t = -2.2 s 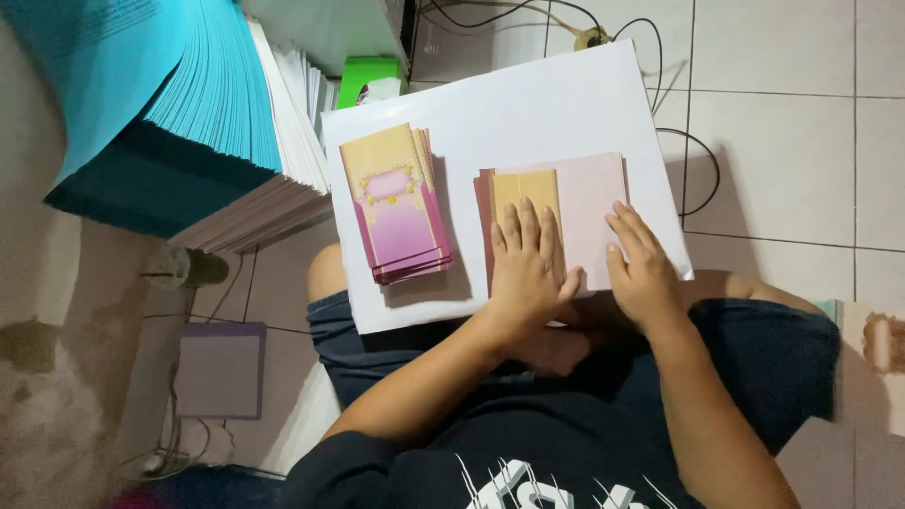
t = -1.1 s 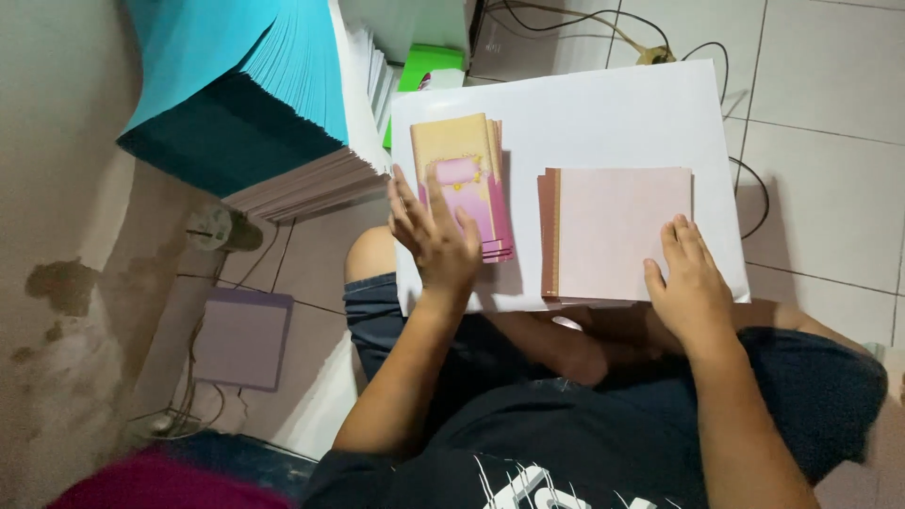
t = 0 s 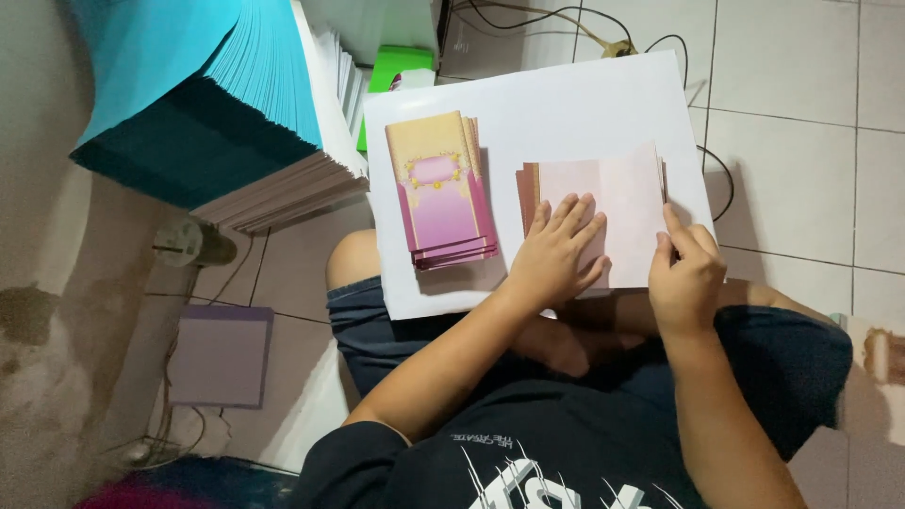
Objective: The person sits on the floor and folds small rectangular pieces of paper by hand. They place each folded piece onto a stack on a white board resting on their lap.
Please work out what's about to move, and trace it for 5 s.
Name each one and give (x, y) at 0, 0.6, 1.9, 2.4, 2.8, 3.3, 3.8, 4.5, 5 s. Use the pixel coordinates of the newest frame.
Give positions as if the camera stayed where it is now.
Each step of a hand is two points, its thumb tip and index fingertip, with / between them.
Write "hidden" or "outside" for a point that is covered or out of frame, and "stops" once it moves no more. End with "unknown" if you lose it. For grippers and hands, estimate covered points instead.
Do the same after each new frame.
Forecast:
pink and yellow paper card: (597, 221) (570, 225) (566, 223) (527, 255) (545, 233) (434, 176) stops
pink and yellow paper card: hidden (608, 227) (608, 227) (608, 227) (608, 227) (608, 227) (608, 227) (590, 232) (566, 227)
left hand: (606, 260)/(604, 217) (583, 240)/(577, 189) (577, 245)/(583, 194) (562, 287)/(566, 272) (509, 238)/(511, 230) (400, 185)/(397, 186) (597, 260)/(601, 220) (596, 266)/(597, 226) (587, 253)/(585, 210)
right hand: (664, 237)/(668, 208) (598, 265)/(586, 239) (596, 260)/(620, 212) (627, 240)/(645, 203) (618, 242)/(638, 205) (600, 248)/(633, 210) (599, 269)/(627, 212) (653, 250)/(607, 232) (606, 259)/(592, 219)

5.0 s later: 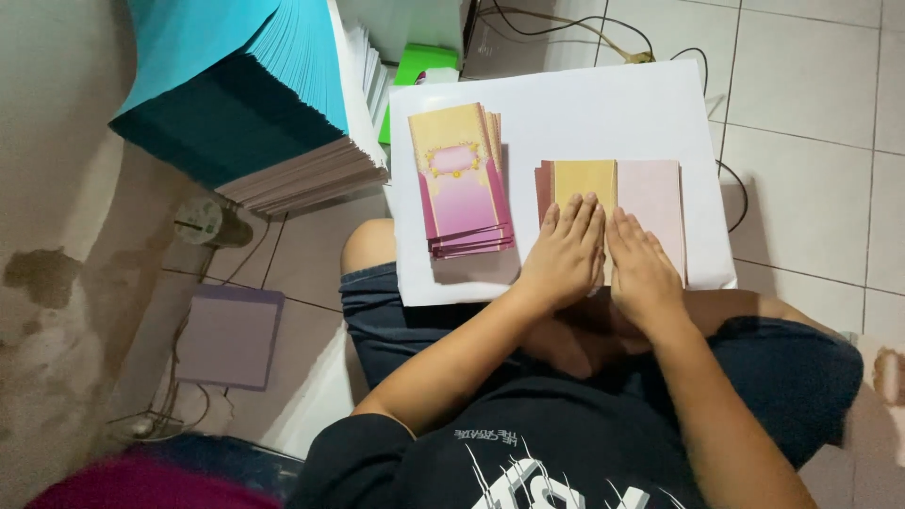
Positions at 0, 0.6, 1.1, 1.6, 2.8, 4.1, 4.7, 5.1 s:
pink and yellow paper card: (584, 222) (583, 220) (584, 224) (582, 245) (454, 177) stops
pink and yellow paper card: (643, 212) (643, 212) (643, 212) (643, 212) (643, 212) (634, 243) (626, 247) (662, 238)
stack of unfolded pink sheets: (611, 223) (611, 223) (611, 223) (611, 223) (611, 223) (613, 236) (613, 238) (644, 221)
left hand: (601, 252)/(601, 209) (600, 252)/(599, 208) (596, 250)/(599, 207) (616, 330)/(614, 281) (572, 222)/(572, 194) (604, 259)/(588, 216) (593, 254)/(580, 219) (589, 228)/(520, 182)
right hand: (619, 260)/(608, 220) (606, 253)/(608, 211) (609, 272)/(610, 229) (633, 257)/(638, 216) (616, 262)/(631, 220) (658, 284)/(691, 255) (668, 249)/(670, 267) (711, 253)/(720, 227)

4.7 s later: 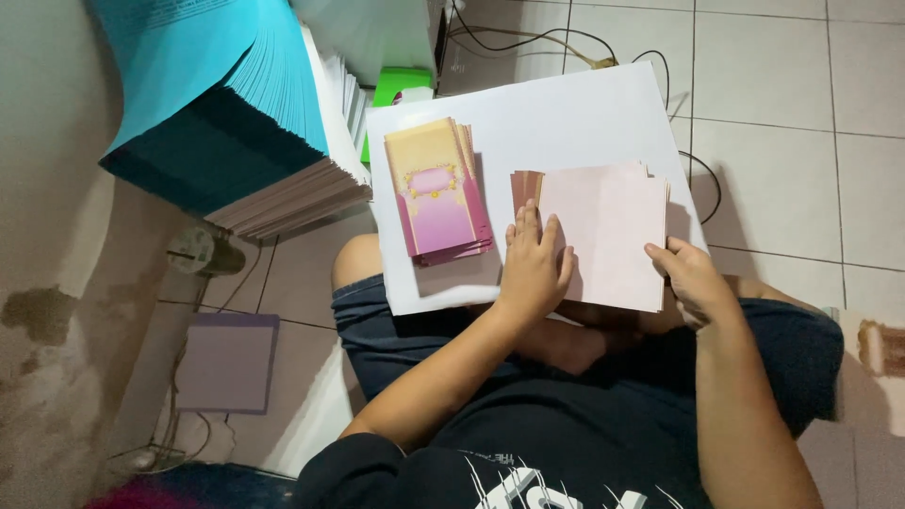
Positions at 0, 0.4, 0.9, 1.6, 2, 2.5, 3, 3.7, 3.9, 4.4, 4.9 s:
pink and yellow paper card: (597, 240) (625, 227) (636, 244) (614, 245) (597, 243) (606, 209) (592, 220) (581, 220) (569, 224) (570, 228) (573, 233)
stack of unfolded pink sheets: (590, 235) (614, 216) (630, 238) (609, 245) (595, 243) (604, 210) (591, 224) stops
left hand: (571, 251)/(555, 219) (562, 226)/(495, 188) (567, 223)/(552, 188) (562, 227)/(561, 204) (562, 232)/(557, 215) (560, 204)/(526, 182) (601, 235)/(596, 195) (582, 222)/(584, 187) (576, 218)/(557, 168) (578, 235)/(578, 195) (604, 259)/(613, 220)
right hand: (643, 241)/(646, 258) (679, 241)/(686, 215) (679, 246)/(696, 230) (680, 239)/(665, 217) (661, 254)/(644, 233) (662, 209)/(665, 211) (647, 214)/(643, 216) (636, 225)/(597, 210) (606, 267)/(587, 227) (590, 215)/(584, 180) (622, 236)/(623, 201)

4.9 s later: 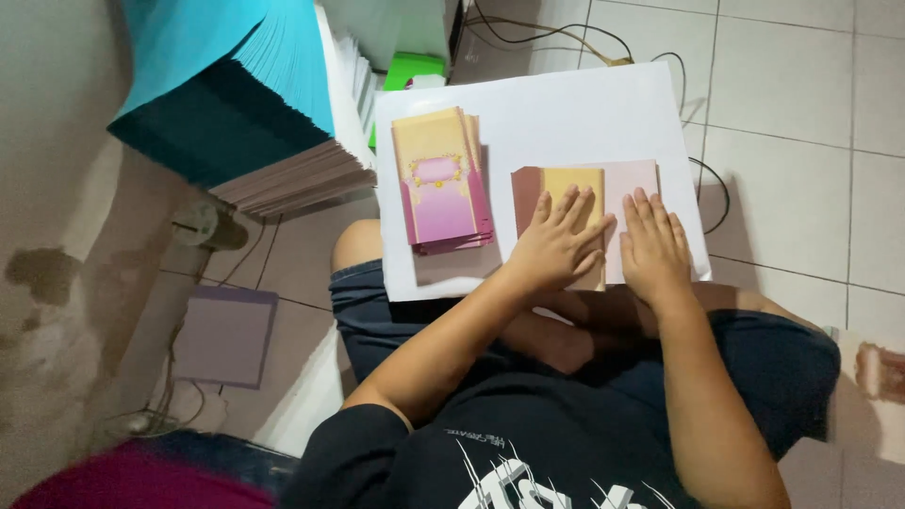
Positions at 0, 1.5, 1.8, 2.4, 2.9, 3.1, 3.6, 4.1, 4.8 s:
pink and yellow paper card: (573, 229) (434, 175) stops
pink and yellow paper card: (625, 212) (625, 212) (625, 212) (565, 219) (558, 223) (560, 220) (563, 221) (564, 225) (545, 251)
left hand: (601, 257)/(613, 218) (602, 256)/(606, 216) (604, 255)/(604, 212) (582, 233)/(595, 208) (566, 224)/(557, 177) (591, 242)/(589, 204) (585, 248)/(584, 204) (584, 247)/(584, 203) (580, 281)/(580, 265)
right hand: (622, 236)/(626, 201) (623, 236)/(628, 200) (631, 233)/(663, 202) (600, 248)/(590, 220) (596, 256)/(589, 225) (606, 253)/(589, 223) (603, 242)/(593, 203) (601, 215)/(591, 178) (622, 256)/(616, 219)

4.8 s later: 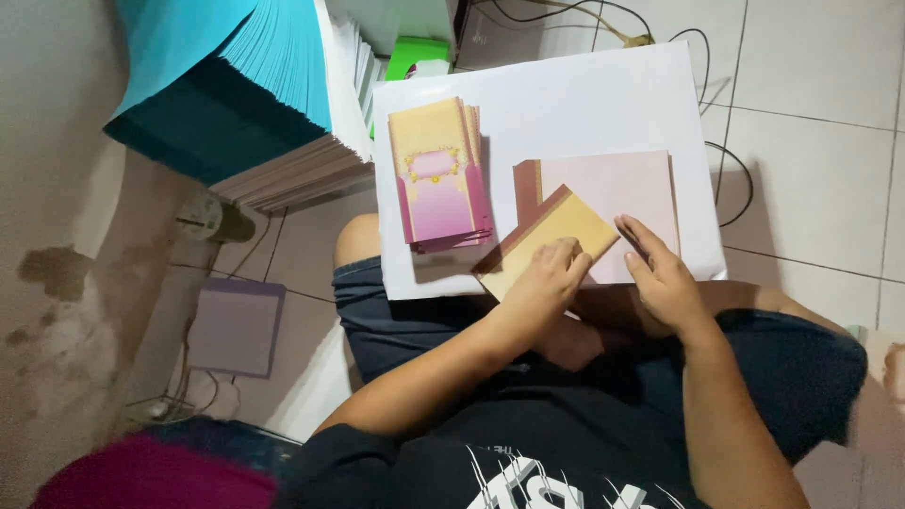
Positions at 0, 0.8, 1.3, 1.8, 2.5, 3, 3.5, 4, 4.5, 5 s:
pink and yellow paper card: (547, 250) (430, 166) stops
pink and yellow paper card: (608, 212) (608, 212) (608, 212) (597, 217) (570, 217) (565, 220) (567, 219) (570, 217) (580, 228) (554, 247)
left hand: (584, 281)/(584, 265) (395, 173)/(369, 155) (607, 258)/(616, 216) (608, 259)/(612, 213) (607, 254)/(608, 217) (592, 243)/(592, 202) (585, 242)/(581, 193) (584, 242)/(580, 193) (612, 282)/(630, 239) (562, 294)/(567, 278)
right hand: (628, 257)/(623, 217) (617, 262)/(617, 218) (624, 260)/(623, 220) (665, 245)/(679, 211) (667, 248)/(632, 219) (610, 260)/(599, 227) (601, 245)/(603, 203) (592, 204)/(598, 161) (630, 252)/(670, 216) (634, 251)/(674, 213)

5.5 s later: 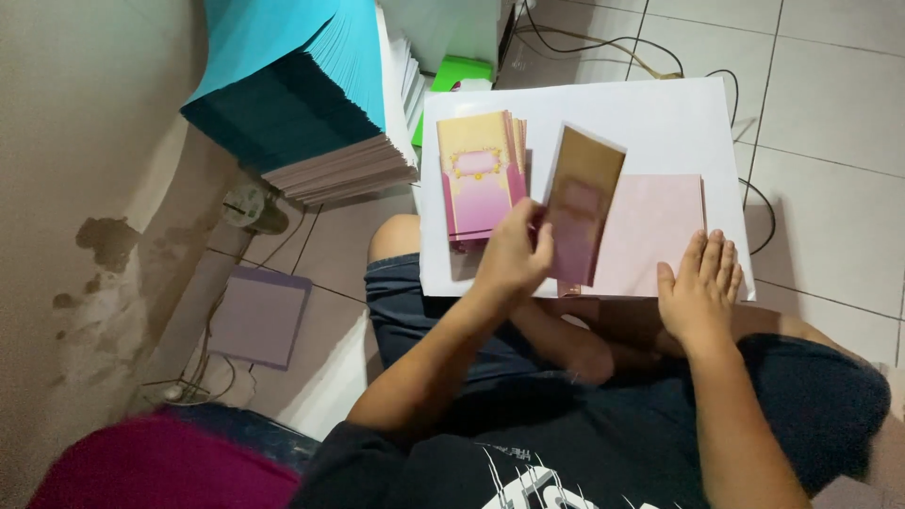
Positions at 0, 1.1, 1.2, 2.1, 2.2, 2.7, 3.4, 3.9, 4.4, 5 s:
pink and yellow paper card: (581, 208) (474, 170) stops
pink and yellow paper card: (639, 236) (639, 236) (639, 236) (630, 223) (629, 222) (605, 220) (599, 225) (602, 219) (610, 225) (585, 261)
left hand: (547, 225)/(547, 223) (639, 275)/(652, 237) (639, 273)/(652, 233) (637, 275)/(644, 231) (637, 275)/(642, 231) (620, 255)/(633, 219) (618, 259)/(619, 215) (618, 257)/(619, 214) (619, 255)/(616, 213) (597, 298)/(603, 288)
right hand: (663, 267)/(704, 234) (658, 261)/(700, 234) (658, 260)/(702, 233) (704, 247)/(716, 229) (701, 249)/(713, 229) (639, 268)/(633, 235) (627, 217)/(623, 182) (624, 235)/(626, 196) (645, 260)/(664, 226) (660, 258)/(676, 222)

